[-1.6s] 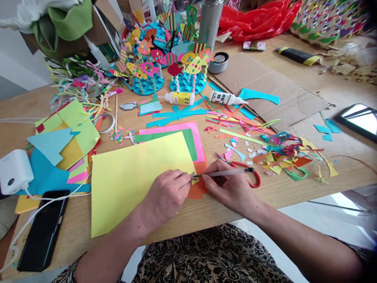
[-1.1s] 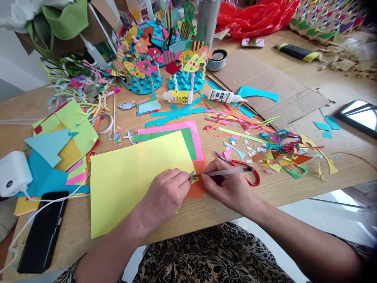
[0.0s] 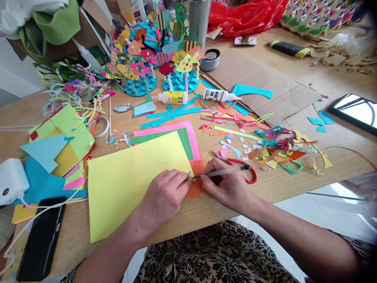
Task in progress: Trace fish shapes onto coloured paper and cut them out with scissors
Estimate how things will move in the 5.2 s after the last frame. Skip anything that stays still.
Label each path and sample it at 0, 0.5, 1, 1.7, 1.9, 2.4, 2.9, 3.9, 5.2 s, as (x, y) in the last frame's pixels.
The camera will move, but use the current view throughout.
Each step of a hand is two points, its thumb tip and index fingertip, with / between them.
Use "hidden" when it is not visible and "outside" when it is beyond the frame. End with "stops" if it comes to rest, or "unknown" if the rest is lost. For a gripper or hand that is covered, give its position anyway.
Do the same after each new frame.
grey pen with black cap: (221, 172) (221, 172) (222, 173) (222, 173) (222, 173) (224, 180) (222, 183) (225, 186) (226, 186)
right hand: (204, 177)/(206, 180) (204, 178)/(207, 181) (204, 178)/(207, 181) (204, 179)/(207, 181) (204, 179)/(208, 181) (201, 184)/(203, 186) (199, 185)/(201, 186) (203, 183)/(206, 187) (205, 183)/(208, 187)

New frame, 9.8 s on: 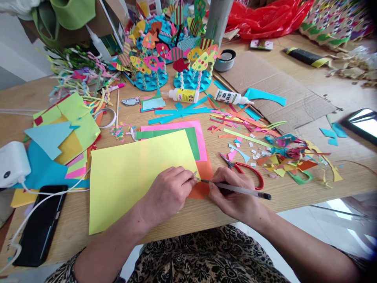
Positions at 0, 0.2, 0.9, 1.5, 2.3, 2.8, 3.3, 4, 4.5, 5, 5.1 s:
grey pen with black cap: (236, 189) (235, 188) hidden (161, 240) (44, 87) (81, 73) (197, 137) (223, 178) stops
small paper fish template: hidden hidden (185, 185) (185, 183) (126, 106) (119, 103) (123, 103) stops
large yellow paper sheet: (138, 175) (138, 175) (138, 175) (138, 175) (138, 175) (138, 175) (138, 175) (138, 175) (136, 181) (147, 193) (151, 193)
red-handled scissors: (243, 167) (243, 167) (243, 167) (243, 167) (243, 167) (243, 167) (243, 167) (236, 172) (260, 190) (208, 176) (207, 176)
left hand: (195, 184)/(196, 184) (195, 184)/(196, 184) (169, 179)/(180, 173) (155, 201)/(164, 193) (156, 200)/(167, 192) (157, 201)/(166, 191) (160, 199)/(169, 189) (164, 211)/(166, 208) (149, 210)/(157, 215) (176, 226)/(186, 233) (182, 223)/(193, 229)
right hand: (211, 185)/(217, 190) (211, 184)/(215, 189) (196, 190)/(186, 186) (186, 182)/(178, 180) (132, 114)/(130, 105) (118, 100)/(119, 93) (222, 145)/(203, 139) (246, 183)/(251, 190) (260, 229)/(258, 211) (182, 194)/(195, 196) (179, 195)/(197, 195)

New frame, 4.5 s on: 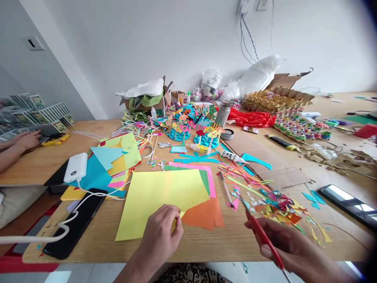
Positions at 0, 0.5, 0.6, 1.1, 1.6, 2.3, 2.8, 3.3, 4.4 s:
large yellow paper sheet: (163, 198) (172, 208) (174, 209) (183, 217) (183, 208) (177, 209) (178, 211) stops
red-handled scissors: (259, 231) (217, 209) (216, 209) (226, 213) (232, 195) (238, 199) (236, 207) (232, 206) (229, 205)
left hand: (175, 218)/(181, 222) (196, 229)/(204, 233) (200, 229)/(207, 233) (182, 192)/(178, 170) (175, 184)/(178, 179) (172, 182)/(176, 176) (173, 185)/(178, 180) stops
right hand: (255, 245)/(255, 238) (202, 205)/(209, 216) (200, 206)/(210, 215) (209, 216)/(218, 223) (214, 201)/(222, 208) (231, 203)/(241, 209) (230, 213)/(246, 215) (227, 214)/(240, 214) (222, 209)/(238, 214)

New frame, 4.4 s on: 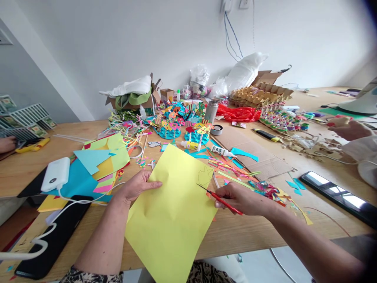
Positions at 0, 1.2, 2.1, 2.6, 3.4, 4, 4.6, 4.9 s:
large yellow paper sheet: (171, 210) (172, 210) (169, 204) (176, 191) (204, 204) (195, 200) (193, 206) (191, 205)
red-handled scissors: (219, 199) (218, 198) (212, 187) (226, 165) (208, 167) (197, 177) (187, 187) (185, 187)
left hand: (163, 186)/(168, 180) (163, 185)/(169, 180) (158, 174)/(162, 169) (153, 166)/(157, 160) (157, 176)/(165, 171) (164, 179)/(167, 175) stops
right hand: (211, 204)/(228, 208) (211, 204)/(228, 207) (204, 191)/(220, 192) (214, 163)/(220, 172) (205, 179)/(212, 173) unknown

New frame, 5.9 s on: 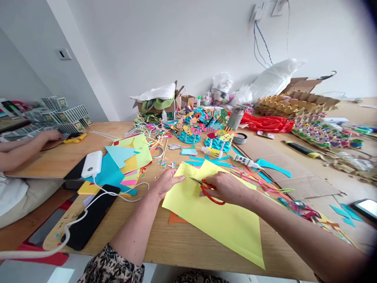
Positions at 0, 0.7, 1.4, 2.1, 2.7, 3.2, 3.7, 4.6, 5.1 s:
right hand: (200, 192)/(211, 191) (202, 190)/(211, 189) (201, 191)/(212, 188) (201, 190)/(211, 187) (198, 188)/(210, 188) (200, 191)/(207, 186) stops

